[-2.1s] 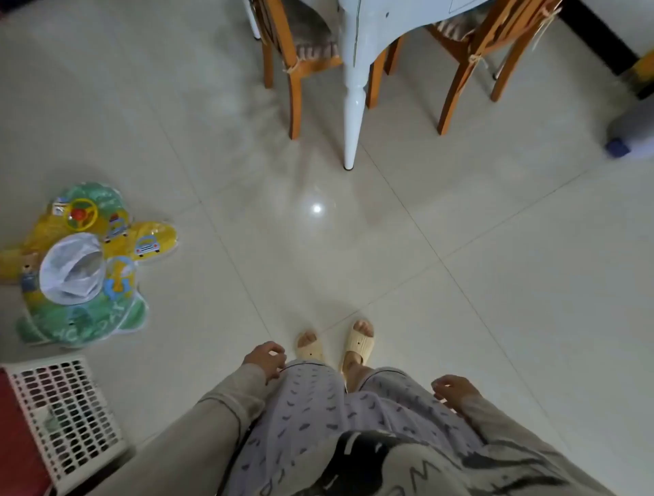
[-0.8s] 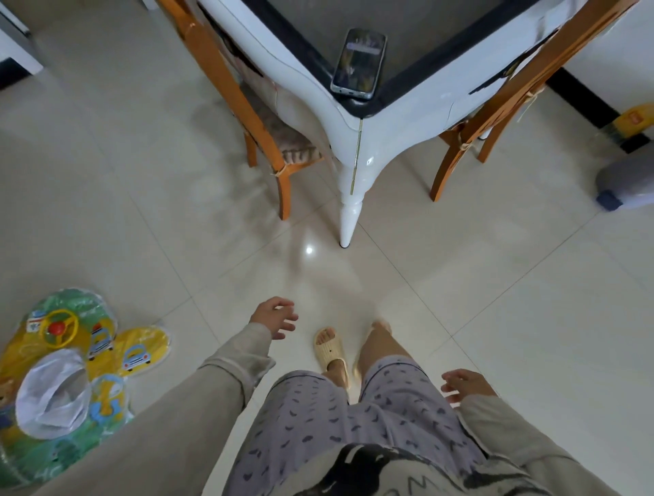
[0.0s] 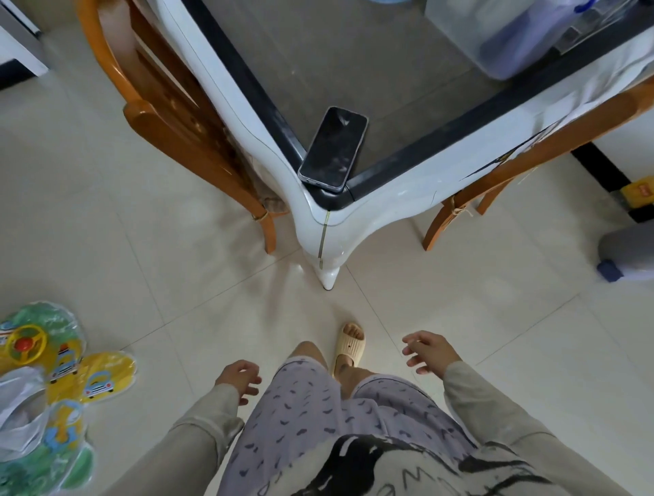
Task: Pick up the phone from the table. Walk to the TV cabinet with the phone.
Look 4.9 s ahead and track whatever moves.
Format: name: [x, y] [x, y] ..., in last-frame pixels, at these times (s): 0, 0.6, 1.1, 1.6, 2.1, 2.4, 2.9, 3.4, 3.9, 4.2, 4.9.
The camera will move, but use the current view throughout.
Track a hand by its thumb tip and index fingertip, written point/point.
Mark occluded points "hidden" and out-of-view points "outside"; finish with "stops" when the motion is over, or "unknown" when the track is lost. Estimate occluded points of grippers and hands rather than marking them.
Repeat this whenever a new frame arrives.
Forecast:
smartphone: [334, 148] [334, 148] [343, 150] [321, 191] [252, 339] [246, 349] [277, 335] [399, 404] [497, 482] outside outside
left hand: [254, 372]/[258, 374] [305, 183]/[299, 175] [358, 160]/[315, 122] [326, 190]/[313, 177] [256, 340]/[247, 330] [247, 348]/[240, 333] [279, 336]/[288, 319] [403, 415]/[416, 408] outside outside outside
right hand: [411, 343]/[401, 343] [410, 325]/[401, 324] [431, 339]/[423, 339] [427, 324]/[420, 326] [424, 338]/[418, 340] [438, 359]/[430, 359] [396, 495]/[393, 491] outside outside outside outside

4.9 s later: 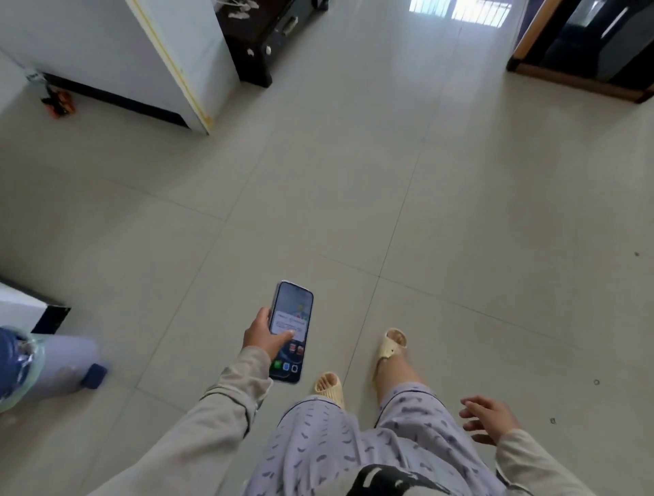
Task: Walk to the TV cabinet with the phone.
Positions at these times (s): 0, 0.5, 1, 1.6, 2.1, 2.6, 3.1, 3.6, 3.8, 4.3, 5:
smartphone: [289, 332] [326, 258] [334, 167] [344, 48] [353, 25] outside outside outside outside outside outside
left hand: [291, 335]/[276, 323] [327, 259]/[314, 251] [335, 168]/[324, 162] [346, 49]/[335, 43] [355, 29]/[346, 20] outside outside outside outside outside outside
right hand: [468, 407]/[459, 405] [471, 235]/[463, 242] [463, 149]/[455, 159] [465, 70]/[458, 75] outside outside outside outside outside outside outside

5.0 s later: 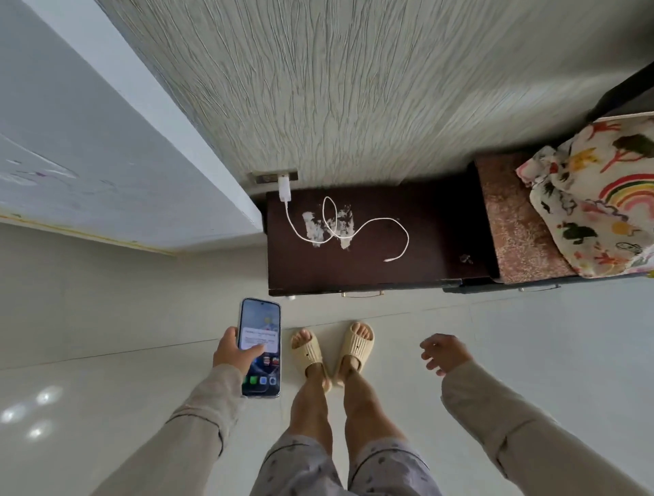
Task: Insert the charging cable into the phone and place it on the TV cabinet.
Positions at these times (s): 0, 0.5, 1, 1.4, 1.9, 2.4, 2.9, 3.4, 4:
smartphone: [260, 348] [302, 303] [299, 288] [303, 271] [302, 274] [302, 269] [301, 272] [317, 252] [327, 252]
white charging cable: [340, 232] [340, 232] [340, 235] [324, 237] [323, 248] [326, 247] [324, 248] [336, 246] [341, 246]
left hand: [262, 346]/[248, 342] [305, 300]/[297, 297] [301, 284]/[296, 282] [304, 265]/[303, 263] [301, 267]/[307, 259] [304, 264]/[301, 260] [303, 268]/[300, 264] [323, 250]/[317, 247] [331, 254]/[324, 248]
right hand: [430, 349]/[424, 352] [397, 277]/[392, 277] [395, 259]/[393, 256] [353, 271]/[351, 274] [327, 279]/[330, 287] [333, 279]/[340, 286] [333, 298]/[334, 296] [374, 271]/[371, 269] [371, 274]/[365, 272]

